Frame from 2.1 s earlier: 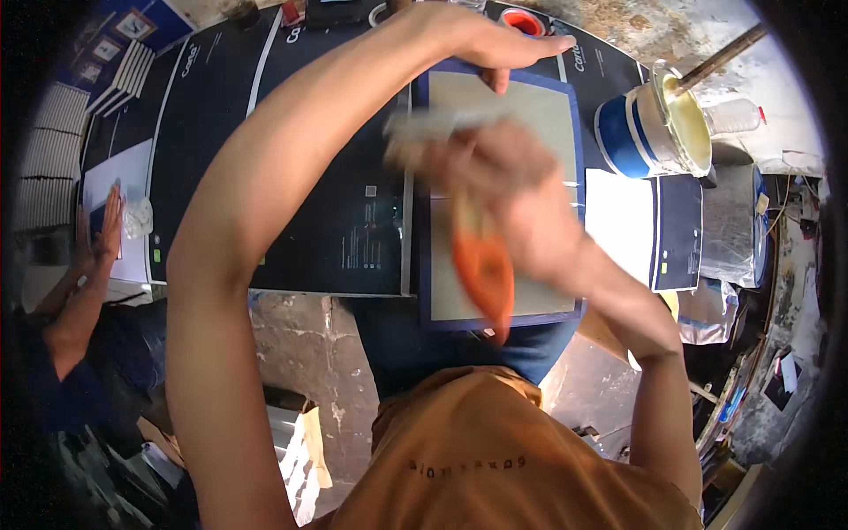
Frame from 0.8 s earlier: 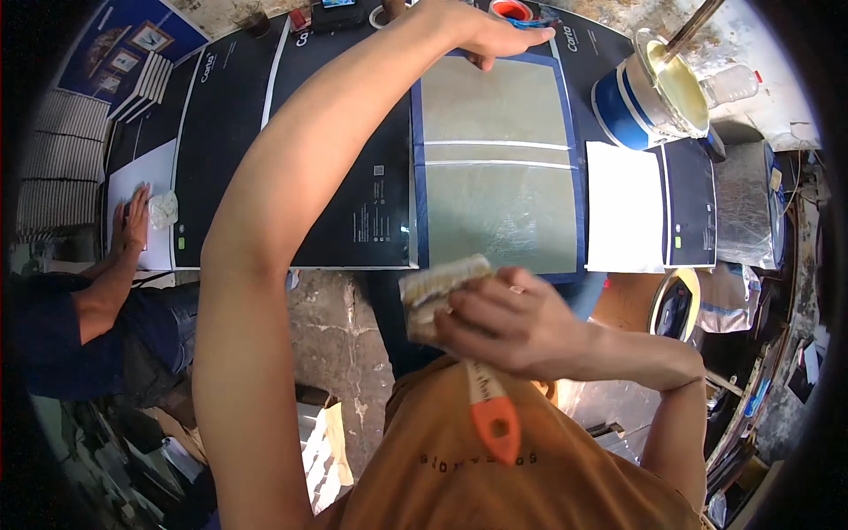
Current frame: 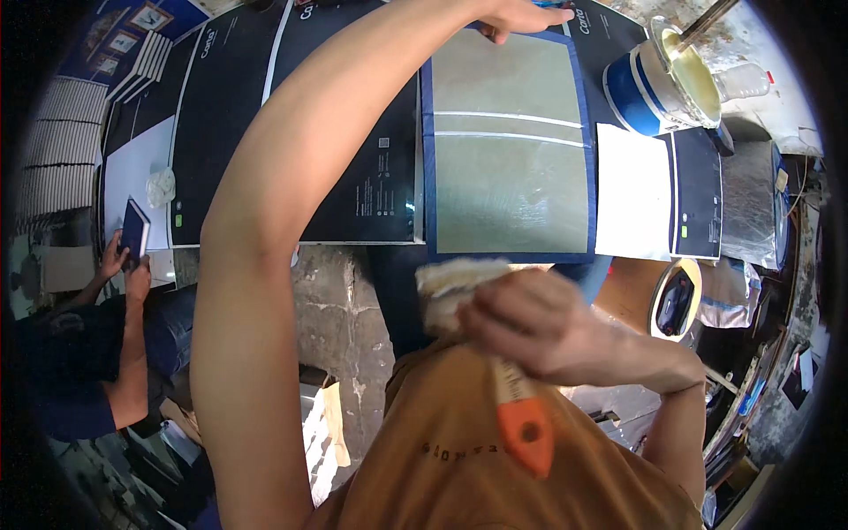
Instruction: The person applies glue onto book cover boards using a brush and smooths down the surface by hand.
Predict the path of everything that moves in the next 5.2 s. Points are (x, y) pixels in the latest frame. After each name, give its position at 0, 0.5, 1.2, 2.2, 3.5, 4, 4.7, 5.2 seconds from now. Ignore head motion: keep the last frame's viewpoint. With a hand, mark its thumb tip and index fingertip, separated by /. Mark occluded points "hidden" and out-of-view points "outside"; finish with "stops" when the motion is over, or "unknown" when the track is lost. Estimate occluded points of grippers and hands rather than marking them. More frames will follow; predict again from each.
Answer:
wide glue brush with orange-tipped handle: (493, 347) (543, 274) (485, 355) (577, 251) (629, 330) (506, 74) (507, 59) (527, 62)
left hand: (573, 20)/(518, 24) (564, 32)/(496, 23) (572, 33)/(504, 22) (569, 30)/(500, 28) (540, 25)/(494, 18) (455, 223)/(437, 174) (459, 221)/(433, 179) (460, 223)/(435, 183)
right hand: (497, 315)/(481, 290) (531, 270)/(522, 233) (481, 322)/(464, 298) (575, 270)/(560, 242) (633, 343)/(615, 315) (495, 77)/(510, 93) (508, 75)/(509, 65) (523, 84)/(510, 72)

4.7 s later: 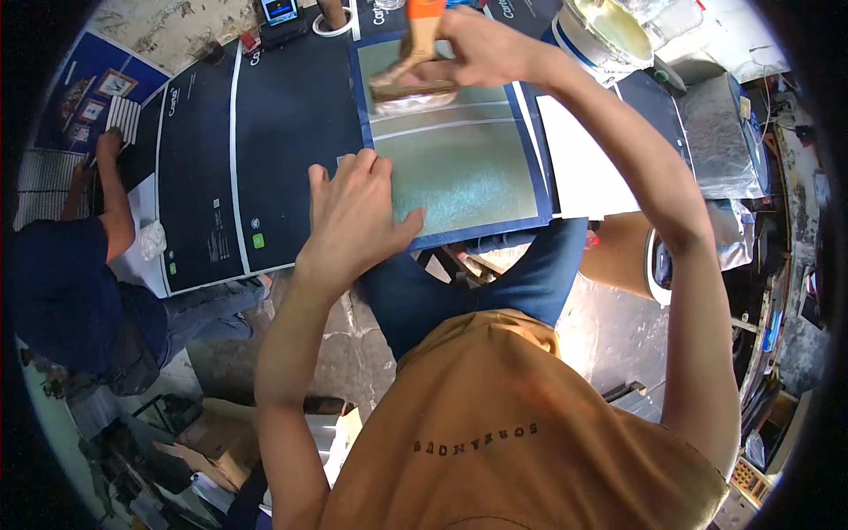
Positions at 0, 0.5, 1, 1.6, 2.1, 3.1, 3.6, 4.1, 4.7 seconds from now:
wide glue brush with orange-tipped handle: (419, 56) (427, 52) (569, 43) (543, 109) (755, 172) (643, 2) outside outside (550, 94)
blue-edged book cover board: (445, 119) (445, 119) (446, 122) (427, 120) (274, 182) (129, 235) stops
left hand: (412, 210)/(382, 178) (413, 212)/(385, 182) (374, 129)/(356, 120) (353, 119)/(344, 123) (222, 196)/(227, 190) (195, 237)/(185, 216) (276, 326)/(257, 291) (401, 178)/(418, 154) (390, 198)/(412, 169)
right hand: (422, 69)/(423, 61) (426, 72)/(416, 66) (553, 55)/(546, 46) (544, 99)/(553, 112) (756, 167)/(756, 164) outside outside outside (537, 78)/(540, 71)

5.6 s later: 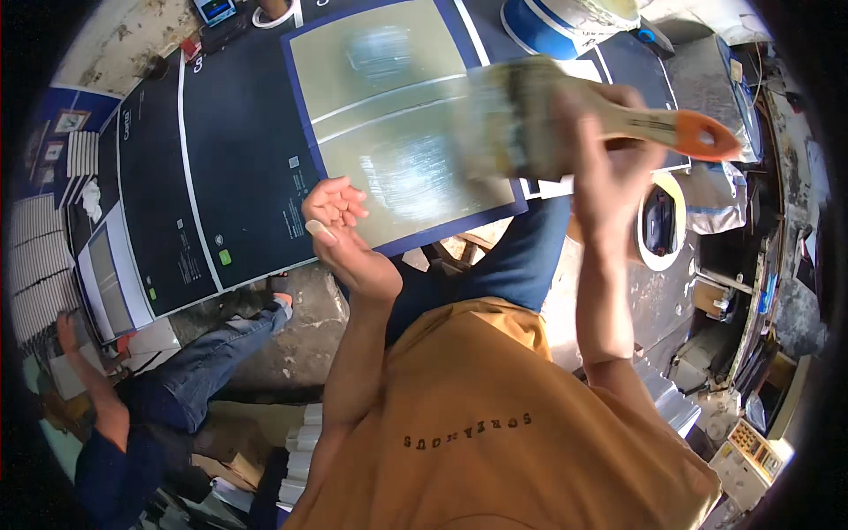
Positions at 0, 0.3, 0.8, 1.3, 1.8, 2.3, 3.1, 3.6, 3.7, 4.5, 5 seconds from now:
wide glue brush with orange-tipped handle: (583, 122) (579, 62) outside (558, 22) outside outside outside outside outside (621, 138) (647, 177)
left hand: (323, 219)/(346, 177) (329, 222)/(370, 183) (349, 226)/(381, 199) (351, 222)/(381, 200) (350, 237)/(388, 214) (358, 237)/(394, 211) (355, 218)/(389, 209) (348, 216)/(381, 208) (339, 221)/(378, 206) (348, 202)/(379, 196) (301, 244)/(351, 201)
right hand: (552, 103)/(556, 99) (543, 42)/(545, 42) outside (544, 6)/outside outside outside outside outside outside (609, 117)/(616, 123) (632, 156)/(642, 164)

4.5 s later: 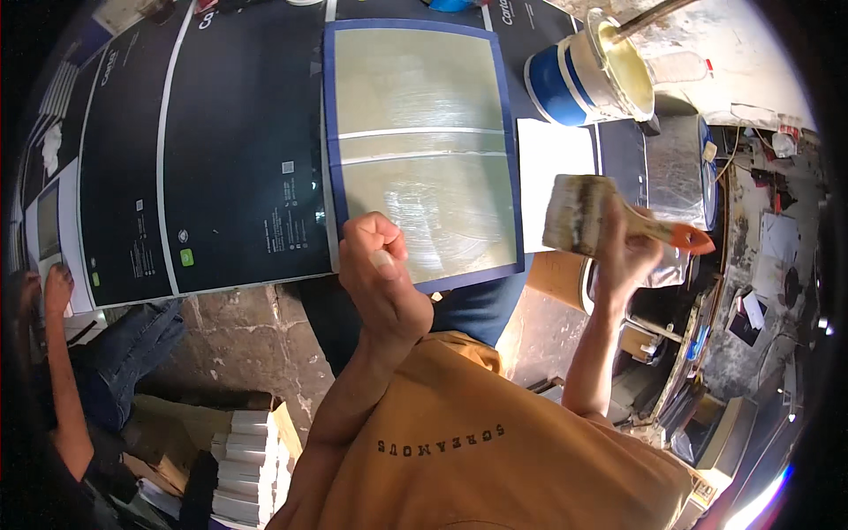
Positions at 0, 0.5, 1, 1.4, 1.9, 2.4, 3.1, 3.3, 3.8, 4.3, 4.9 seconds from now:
wide glue brush with orange-tipped handle: (616, 220) (633, 258) (648, 269) (367, 121) (362, 192) (379, 201) (387, 269) (399, 352) (428, 316) (430, 395) (391, 381)
left hand: (380, 253)/(393, 241) (326, 295)/(364, 243) (186, 270)/(290, 189) outside/(394, 31) outside/(388, 24) outside/(392, 24) (471, 2)/(392, 31) (479, 1)/(398, 30) (483, 7)/(399, 35) (484, 9)/(398, 35) (491, 8)/(402, 32)
right hand: (612, 201)/(613, 204) (626, 241)/(631, 246) (651, 258)/(661, 248) (382, 150)/(355, 115) (350, 170)/(315, 138) (380, 241)/(360, 204) (394, 282)/(367, 253) (394, 329)/(365, 309) (425, 332)/(404, 311) (434, 371)/(415, 358) (399, 362)/(379, 351)

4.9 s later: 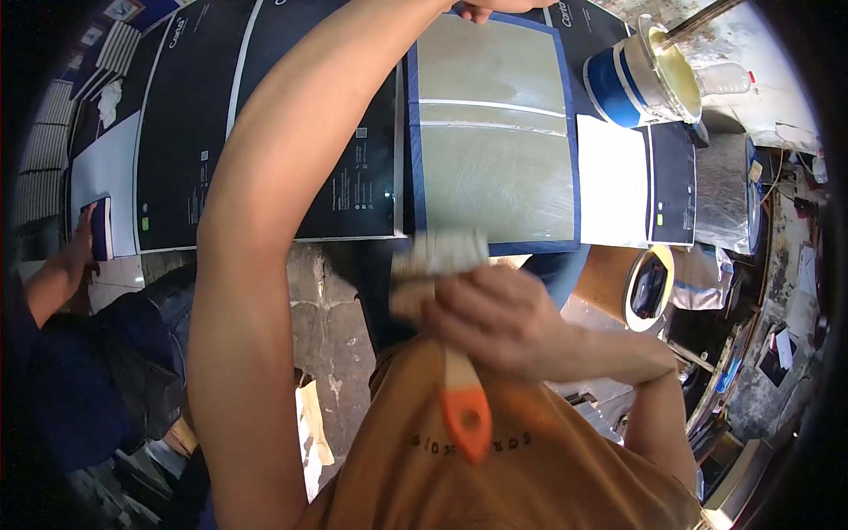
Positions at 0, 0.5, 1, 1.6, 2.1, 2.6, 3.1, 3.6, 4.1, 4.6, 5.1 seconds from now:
wide glue brush with orange-tipped handle: (450, 331) (562, 329) (615, 266) (619, 222) (686, 147) (631, 103) (617, 17) (459, 6) (478, 11) (626, 75) (586, 93)
left hand: (558, 6)/(478, 22) (548, 5)/(466, 19) (540, 11)/outside (541, 13)/outside (444, 160)/(431, 121) (443, 230)/(438, 171) (446, 229)/(437, 169) (445, 235)/(437, 173) (442, 233)/(429, 174) (455, 227)/(436, 170) (452, 223)/(432, 170)
right hand: (460, 314)/(445, 296) (553, 318)/(542, 294) (607, 280)/(582, 232) (619, 243)/(608, 220) (670, 126)/(664, 124) (618, 86)/(625, 82) outside outside outside (611, 59)/(621, 69) (569, 89)/(572, 105)

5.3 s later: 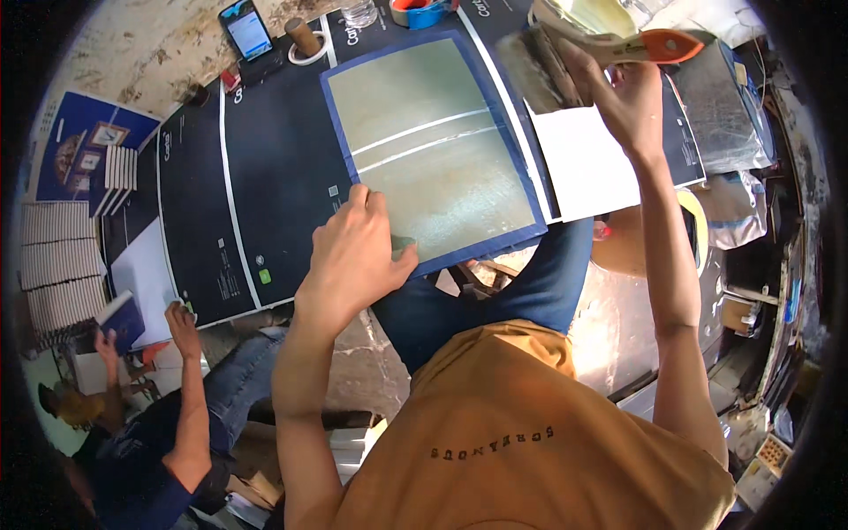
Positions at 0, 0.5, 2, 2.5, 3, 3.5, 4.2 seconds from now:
wide glue brush with orange-tipped handle: (590, 60) (527, 57) (561, 92) (600, 191) (693, 244) (701, 253) (707, 251)
blue-edged book cover board: (428, 140) (428, 140) (428, 140) (419, 143) (409, 145) (375, 152) (355, 169)
left hand: (416, 249)/(384, 206) (410, 248)/(378, 210) (407, 245)/(378, 202) (399, 242)/(377, 202) (336, 161)/(321, 146) (309, 163)/(302, 149) (291, 185)/(291, 167)
right hand: (556, 50)/(561, 51) (520, 67)/(512, 55) (539, 81)/(552, 86) (582, 179)/(589, 180) (695, 237)/(696, 237) (706, 245)/(705, 247) (710, 242)/(707, 244)

